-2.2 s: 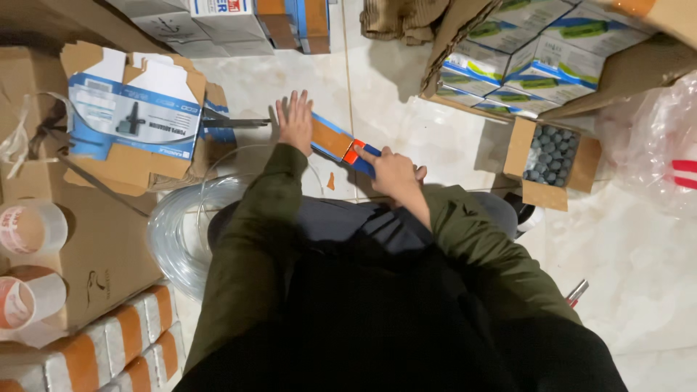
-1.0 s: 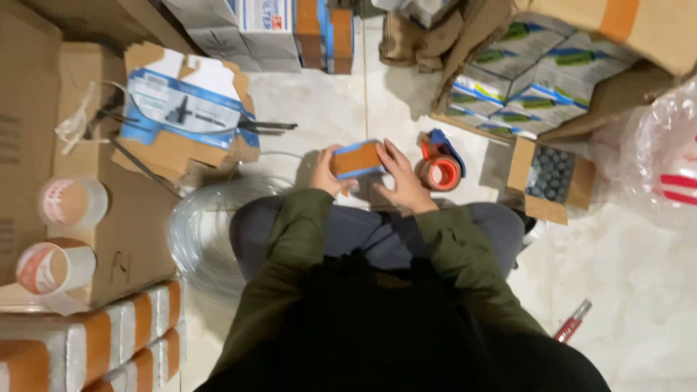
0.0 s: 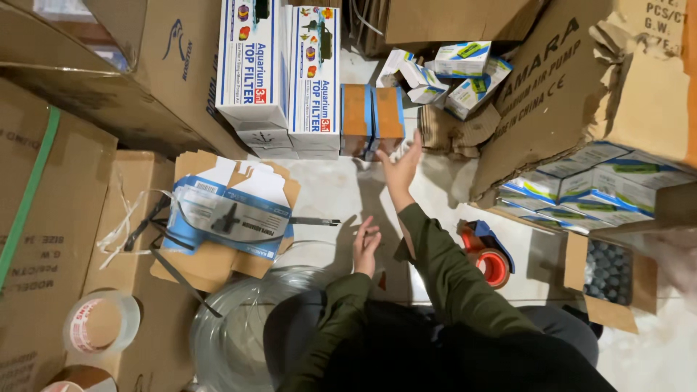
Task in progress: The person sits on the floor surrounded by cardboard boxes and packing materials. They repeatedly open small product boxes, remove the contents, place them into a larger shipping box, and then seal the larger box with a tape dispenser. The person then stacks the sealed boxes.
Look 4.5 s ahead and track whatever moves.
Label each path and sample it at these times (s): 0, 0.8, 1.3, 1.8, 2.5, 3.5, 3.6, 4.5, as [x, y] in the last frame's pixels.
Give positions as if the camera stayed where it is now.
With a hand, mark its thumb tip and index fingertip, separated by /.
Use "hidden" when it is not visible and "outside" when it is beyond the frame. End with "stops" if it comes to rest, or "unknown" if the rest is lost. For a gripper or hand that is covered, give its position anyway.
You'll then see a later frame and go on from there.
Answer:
blue folding pump box: [229, 218] [229, 218] [221, 218] [223, 228] [438, 371] outside outside [449, 389]
left hand: [378, 234]/[371, 218] [377, 246]/[370, 230] [302, 227]/[266, 204] [248, 255]/[244, 226] [396, 368]/[384, 320] [418, 385]/[415, 351] [417, 384]/[413, 351] outside/[419, 389]
right hand: [379, 148]/[420, 128] [390, 197]/[399, 180] [451, 238]/[453, 232] [465, 278]/[471, 273] outside outside/[470, 378] outside [435, 359]/[431, 344]

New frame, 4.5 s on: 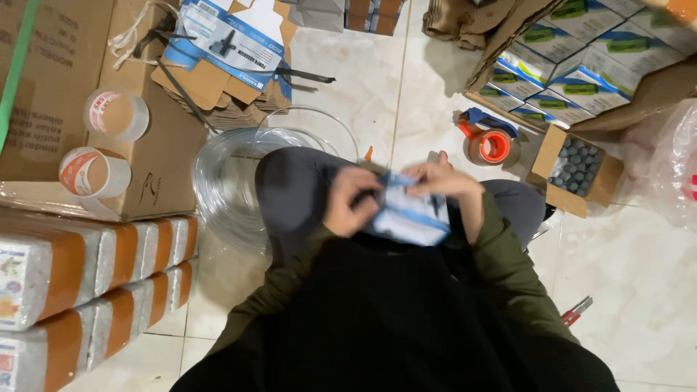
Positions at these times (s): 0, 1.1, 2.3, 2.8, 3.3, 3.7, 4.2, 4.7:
blue folding pump box: [408, 211] [408, 112] stops
short piece of clear tubing: hidden [332, 141] [429, 186] [456, 194] [436, 208] [412, 192] [429, 193] [452, 204]
left hand: [376, 200]/[380, 188] [316, 139]/[316, 143] [424, 188]/[423, 187] [445, 207]/[448, 198] [425, 203]/[442, 193] [414, 172]/[434, 176] [430, 176]/[443, 193] [455, 220]/[461, 193]
right hand: [403, 193]/[402, 185] [355, 153]/[358, 123] [450, 171]/[444, 174] [492, 170]/[486, 163] [447, 222]/[438, 224] [411, 207]/[409, 199] [430, 197]/[426, 196] [467, 203]/[458, 196]

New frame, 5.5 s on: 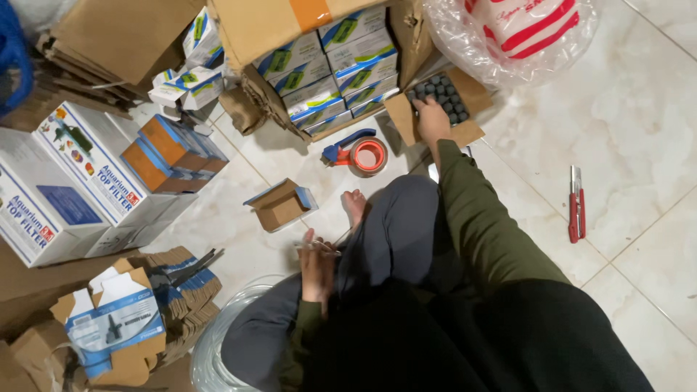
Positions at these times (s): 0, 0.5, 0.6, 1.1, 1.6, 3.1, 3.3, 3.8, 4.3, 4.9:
blue folding pump box: [281, 206] [281, 206] [281, 206] [281, 206] [278, 209] [294, 214] [290, 214] [295, 210] [286, 213] [283, 215]
short piece of clear tubing: [317, 249] [312, 249] [310, 244] [266, 246] [264, 230] hidden hidden [286, 220] stops
small grey air stone: hidden [372, 143] [328, 200] [264, 257] [263, 225] hidden hidden hidden hidden hidden
white and green air pump box: hidden hidden hidden hidden hidden hidden hidden hidden [341, 82] [323, 132]
left hand: [321, 242]/[313, 230] [316, 248]/[306, 240] [314, 243]/[304, 234] [242, 260]/[247, 248] [253, 243]/[236, 231] [268, 244]/[253, 229] [264, 245]/[247, 228] [267, 246]/[249, 227] [277, 239]/[255, 223] [291, 249]/[265, 236]
right hand: [424, 117]/[413, 101] [371, 146]/[368, 139] [331, 199]/[324, 197] [264, 266]/[257, 254] [266, 230]/[254, 222] [286, 222]/[272, 220] [289, 221]/[287, 216] [317, 222]/[322, 224] [331, 107]/[311, 77] [334, 153]/[319, 107]

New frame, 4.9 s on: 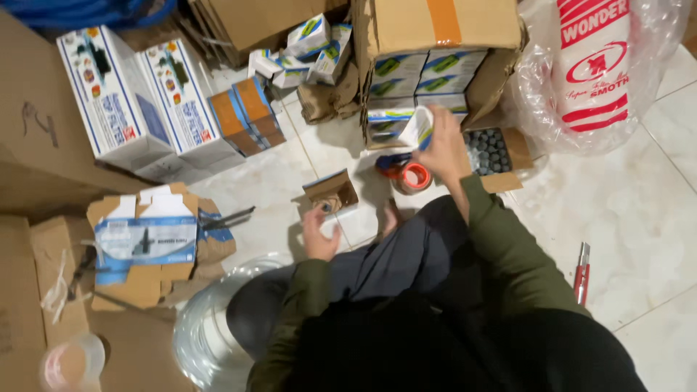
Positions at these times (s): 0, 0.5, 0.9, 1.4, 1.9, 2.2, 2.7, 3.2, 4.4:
white and green air pump box: [418, 128] [373, 256] [369, 280] [367, 291] [357, 285] [343, 273] [343, 274] [349, 275] [354, 258]
left hand: [338, 226]/[322, 205] [371, 279]/[368, 230] [369, 301]/[365, 251] [360, 307]/[365, 265] [358, 323]/[335, 258] [354, 302]/[321, 254] [352, 293]/[328, 250] [358, 295]/[336, 250] [363, 291]/[320, 241]
right hand: [417, 149]/[427, 107] [392, 278]/[375, 237] [367, 273]/[378, 261] [376, 281]/[390, 266] [411, 260]/[403, 254] [375, 263]/[361, 258] [361, 297]/[381, 295] [371, 279]/[359, 271] [374, 249]/[355, 257]

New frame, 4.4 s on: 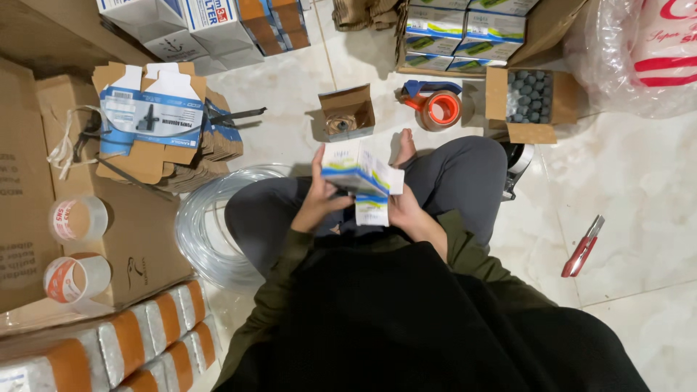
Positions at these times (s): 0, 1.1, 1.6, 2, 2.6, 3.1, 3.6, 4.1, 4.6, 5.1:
white and green air pump box: [357, 172] [303, 145] [298, 163] [315, 158] [297, 167] [310, 169] [286, 169] [298, 145] [303, 140] [305, 145]
green air pump: hidden hidden [364, 155] [388, 151] [364, 157] [366, 168] [392, 138] [348, 114] [341, 124] [345, 131]
white paper leaflet: hidden hidden [325, 150] [360, 154] [351, 125] [355, 139] [359, 152] stops
left hand: [359, 201]/[325, 144] [281, 149]/[256, 152] [269, 158]/[282, 148] [308, 167]/[281, 154] [268, 171]/[297, 152] [286, 165]/[304, 153] [310, 147]/[287, 136] [295, 138]/[288, 130] [285, 117]/[290, 113] [284, 136]/[297, 132]
right hand: [380, 170]/[359, 175] [365, 154]/[353, 140] [388, 151]/[377, 130] [415, 157]/[384, 145] [367, 180]/[389, 156] [386, 176]/[383, 158] [406, 147]/[382, 127] [360, 130]/[341, 98] [337, 129]/[336, 111] [351, 127]/[351, 121]

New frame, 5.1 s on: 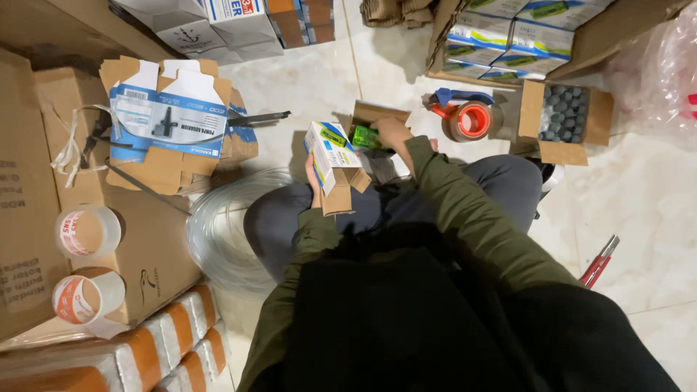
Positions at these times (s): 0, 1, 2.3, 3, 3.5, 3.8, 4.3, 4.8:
orange and blue tape dispenser: [466, 114] [466, 114] [466, 114] [466, 114] [466, 114] [466, 114] [463, 114] [421, 104]
blue folding pump box: [377, 128] [377, 128] [377, 128] [372, 128] [363, 132] [366, 132] [374, 133] [373, 131]
white and green air pump box: [333, 158] [315, 163] outside hidden hidden hidden hidden hidden
white paper leaflet: [384, 168] [372, 177] hidden hidden hidden hidden hidden hidden
left hand: [314, 149]/[325, 142] [298, 162]/[308, 153] [355, 155]/[337, 131] [352, 145]/[353, 134] [352, 143]/[347, 132] [355, 146]/[340, 125] [351, 138]/[351, 125] [351, 135]/[355, 127]
right hand: [376, 135]/[376, 128] [381, 186]/[372, 183] outside [382, 141]/[392, 121] [369, 146]/[365, 131] [369, 154]/[357, 133] [469, 120]/[473, 81] [423, 116]/[421, 73]

